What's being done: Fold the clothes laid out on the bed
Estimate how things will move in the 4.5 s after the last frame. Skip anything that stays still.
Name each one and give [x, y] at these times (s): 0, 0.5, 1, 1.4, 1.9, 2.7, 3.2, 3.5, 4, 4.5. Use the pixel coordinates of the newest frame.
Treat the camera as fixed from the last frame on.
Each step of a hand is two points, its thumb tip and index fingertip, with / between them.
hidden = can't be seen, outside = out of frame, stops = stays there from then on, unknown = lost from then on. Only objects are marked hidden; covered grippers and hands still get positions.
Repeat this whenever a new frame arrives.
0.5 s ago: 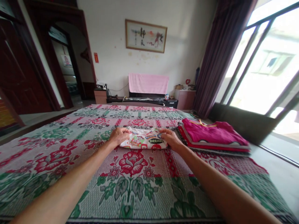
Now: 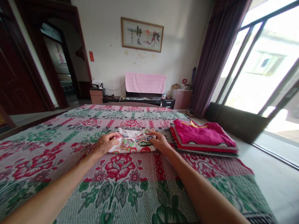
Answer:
white shirt with colorful print: [133, 141] [134, 141] [133, 141] [133, 140] [133, 141] [134, 141] [162, 125] [189, 128] [204, 129] [201, 132]
left hand: [117, 139]/[120, 136] [117, 140]/[119, 137] [117, 139]/[119, 136] [117, 140]/[119, 137] [117, 140]/[121, 137] [118, 138]/[121, 137] [144, 123]/[145, 120] [171, 124]/[172, 122] [184, 129]/[185, 126] [182, 133]/[185, 127]
right hand: [150, 139]/[148, 135] [150, 140]/[148, 136] [150, 140]/[148, 135] [150, 139]/[149, 134] [150, 140]/[150, 135] [152, 140]/[150, 134] [180, 124]/[173, 118] [205, 126]/[198, 121] [225, 126]/[222, 121] [199, 126]/[198, 124]

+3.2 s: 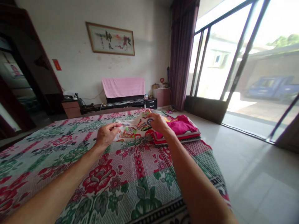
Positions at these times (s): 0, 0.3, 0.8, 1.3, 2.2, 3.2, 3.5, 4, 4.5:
white shirt with colorful print: [134, 128] [158, 124] [172, 122] [171, 125] stops
left hand: [119, 129]/[120, 126] [144, 124]/[146, 122] [158, 126]/[159, 123] [156, 130]/[159, 124] [107, 147]/[109, 145] stops
right hand: [152, 123]/[146, 118] [173, 120]/[168, 116] [188, 116]/[186, 112] [170, 120]/[170, 118] [166, 120]/[165, 118] [148, 126]/[147, 125] [131, 146]/[127, 146] [132, 146]/[128, 147] [133, 147]/[129, 147]

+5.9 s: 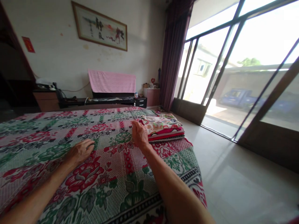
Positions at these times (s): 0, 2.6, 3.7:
white shirt with colorful print: [160, 123] [109, 123] [108, 123]
magenta shirt with yellow trim: [164, 131] [106, 136] [109, 134]
stack of folded clothes: [164, 135] [108, 139] [109, 139]
left hand: [93, 145]/[94, 143] [91, 130]/[91, 133] [88, 143]/[91, 126]
right hand: [135, 125]/[131, 123] [128, 130]/[131, 123] [127, 137]/[127, 126]

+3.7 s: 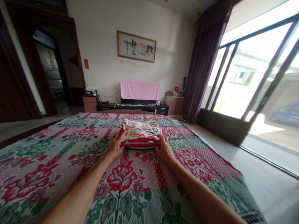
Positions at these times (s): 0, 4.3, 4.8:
white shirt with colorful print: [141, 130] [95, 134] [95, 135]
magenta shirt with yellow trim: [140, 141] [118, 125] [118, 125]
stack of folded clothes: [141, 145] [95, 150] [95, 150]
left hand: [122, 145]/[126, 130] [77, 136]/[79, 134] [79, 127]/[82, 124]
right hand: [157, 147]/[157, 135] [114, 136]/[118, 129] [119, 133]/[117, 133]

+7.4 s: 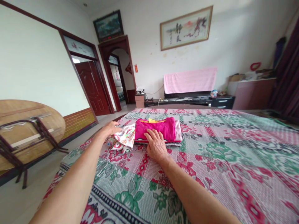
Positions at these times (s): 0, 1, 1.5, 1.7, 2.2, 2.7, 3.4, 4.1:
white shirt with colorful print: [124, 137] hidden hidden hidden [122, 125] [120, 128] stops
magenta shirt with yellow trim: [155, 129] [155, 129] [155, 129] [155, 129] [155, 129] [155, 129] [153, 130] [150, 133]
right hand: [149, 145]/[144, 134] [150, 146]/[144, 134] [150, 145]/[144, 134] [149, 145]/[144, 134] [149, 145]/[144, 134] [148, 141]/[144, 135] [158, 134]/[159, 124] [159, 134]/[157, 137]

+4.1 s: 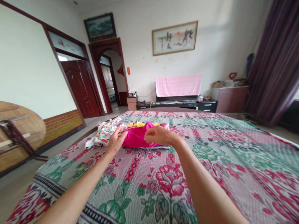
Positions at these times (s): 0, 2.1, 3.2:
magenta shirt with yellow trim: [139, 136] [140, 133] [111, 136]

